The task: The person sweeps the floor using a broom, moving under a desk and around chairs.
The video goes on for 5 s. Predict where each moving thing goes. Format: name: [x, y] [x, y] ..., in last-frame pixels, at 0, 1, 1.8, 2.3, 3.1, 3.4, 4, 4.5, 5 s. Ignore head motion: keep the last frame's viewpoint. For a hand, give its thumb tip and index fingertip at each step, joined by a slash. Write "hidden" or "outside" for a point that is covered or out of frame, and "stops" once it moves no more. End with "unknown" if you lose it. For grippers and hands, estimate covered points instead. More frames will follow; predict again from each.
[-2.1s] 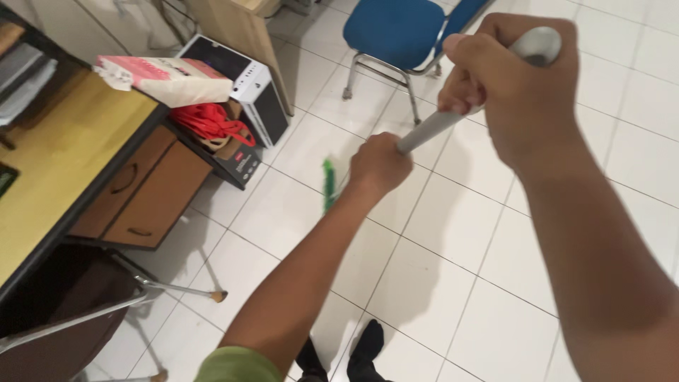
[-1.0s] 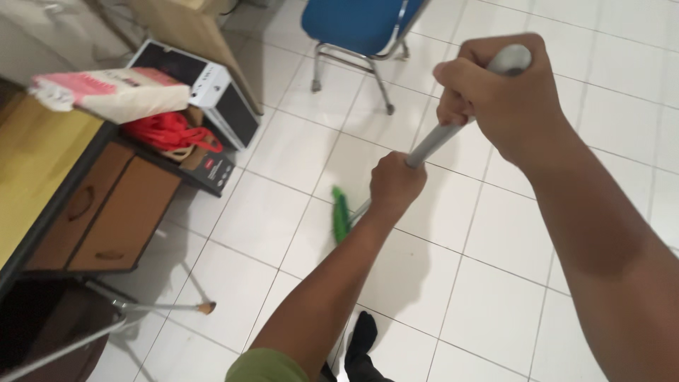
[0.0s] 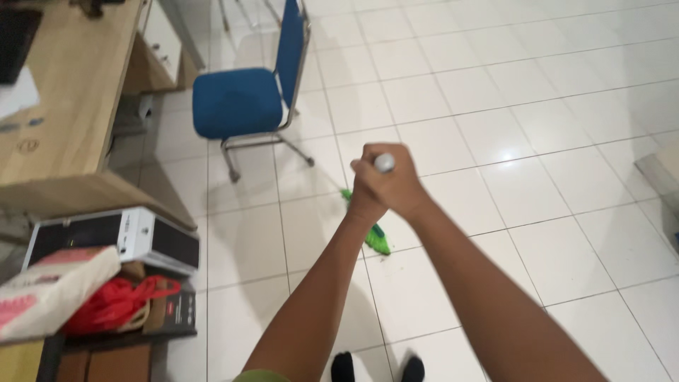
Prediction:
green broom with grey handle: [373, 196] outside outside [587, 195] [641, 265] [629, 316] [598, 145] [669, 168] outside
left hand: [403, 174]/[394, 166] outside outside/[662, 340] outside/[677, 100] outside outside/[678, 257] outside outside outside
right hand: [356, 165]/[373, 176] [587, 364]/[578, 376] [566, 368]/[561, 378] [545, 184]/[538, 196] [597, 260]/[594, 275] [588, 307]/[588, 321] [568, 139]/[557, 160] [621, 157]/[614, 176] [648, 372]/outside

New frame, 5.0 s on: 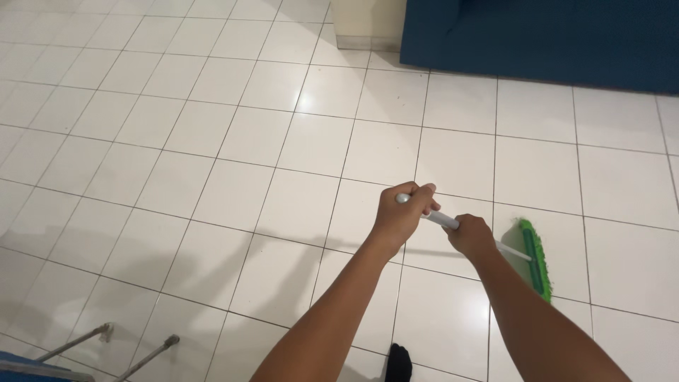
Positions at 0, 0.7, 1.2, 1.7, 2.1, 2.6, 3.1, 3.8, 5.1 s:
green broom with grey handle: [467, 229] [332, 177] [359, 149] [463, 154] [347, 111] [259, 52] [396, 27] [404, 40] [453, 37]
left hand: [431, 190]/[424, 212] [343, 80]/[329, 112] [331, 27]/[306, 62] [417, 96]/[415, 119] [280, 23]/[278, 47] outside outside outside outside
right hand: [440, 226]/[449, 228] [310, 162]/[325, 178] [339, 151]/[351, 154] [442, 167]/[452, 170] [340, 127]/[346, 130] [251, 72]/[266, 88] [380, 57]/[389, 59] [388, 69]/[390, 73] [437, 68]/[445, 71]

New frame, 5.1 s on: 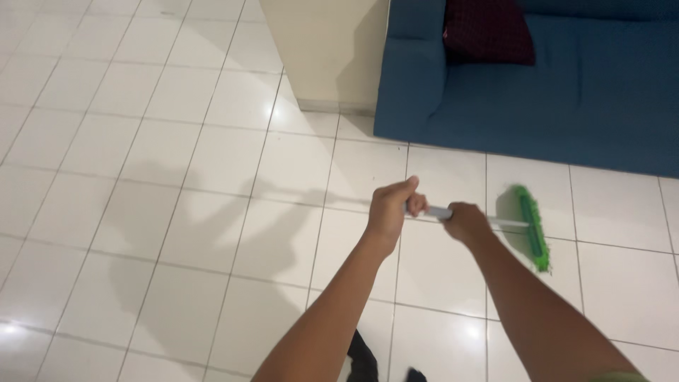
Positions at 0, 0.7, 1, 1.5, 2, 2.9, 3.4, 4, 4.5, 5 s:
green broom with grey handle: [465, 218] [208, 142] [207, 130] [413, 124] [352, 122] [273, 87] [337, 138] [127, 108] [99, 70] [248, 69]
left hand: [413, 177]/[409, 209] [94, 13]/[86, 70] outside/[115, 45] [336, 48]/[339, 80] [270, 51]/[276, 75] outside/[148, 15] [259, 90]/[256, 115] outside/[62, 6] outside [156, 6]/[158, 31]
right hand: [438, 216]/[448, 217] [197, 147]/[213, 157] [188, 139]/[209, 151] [395, 141]/[398, 142] [337, 142]/[340, 143] [266, 111]/[277, 114] [338, 157]/[342, 158] [132, 115]/[154, 130] [114, 96]/[133, 106] [256, 91]/[260, 95]

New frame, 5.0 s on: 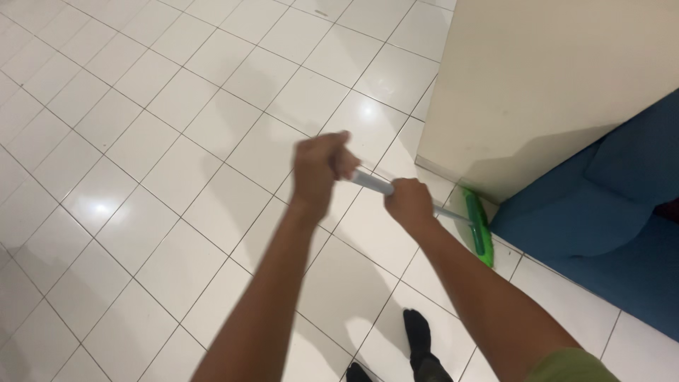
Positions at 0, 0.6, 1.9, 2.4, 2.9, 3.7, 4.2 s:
green broom with grey handle: [403, 195] [294, 193] outside outside outside outside outside
left hand: [345, 134]/[337, 166] [239, 136]/[242, 173] outside outside outside [293, 371]/[304, 364] outside
right hand: [390, 193]/[392, 195] [282, 192]/[287, 201] outside outside outside outside outside

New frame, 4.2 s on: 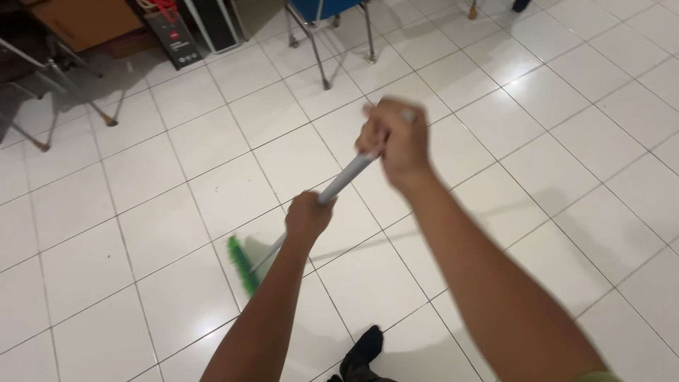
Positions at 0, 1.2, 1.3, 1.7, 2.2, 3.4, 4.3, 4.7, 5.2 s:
green broom with grey handle: [316, 206] [432, 175] [440, 175] [390, 188] [279, 267] [407, 193] [332, 191] [427, 131] [347, 118]
left hand: [337, 198]/[324, 207] [432, 164]/[430, 171] [443, 162]/[438, 174] [399, 174]/[392, 184] [290, 264]/[290, 266] [420, 184]/[418, 186] [340, 193]/[338, 192] [439, 127]/[437, 134] [355, 128]/[354, 129]
right hand: [368, 106]/[390, 134] [456, 87]/[480, 112] [449, 109]/[475, 132] [432, 80]/[470, 111] [303, 213]/[319, 229] [428, 109]/[459, 145] [365, 118]/[376, 139] [434, 45]/[455, 67] [382, 2]/[400, 27]

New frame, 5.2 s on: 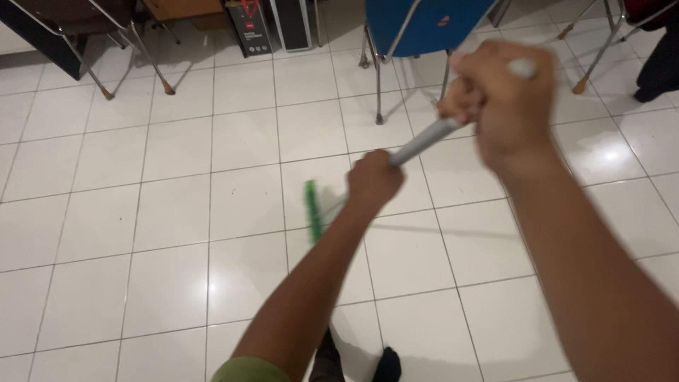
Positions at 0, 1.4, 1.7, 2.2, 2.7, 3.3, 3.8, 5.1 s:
green broom with grey handle: [384, 168] [404, 111] [299, 131] [248, 163] [362, 108] [350, 80] [256, 128] [359, 28]
left hand: [394, 171]/[392, 169] [419, 120]/[414, 128] [317, 141]/[310, 139] [264, 165]/[263, 171] [375, 116]/[374, 120] [368, 96]/[366, 99] [273, 142]/[271, 143] [380, 54]/[381, 57]
right hand: [462, 59]/[477, 96] [407, 13]/[431, 39] [335, 21]/[338, 49] [257, 103]/[269, 123] outside/[385, 26] outside [290, 74]/[297, 92] outside

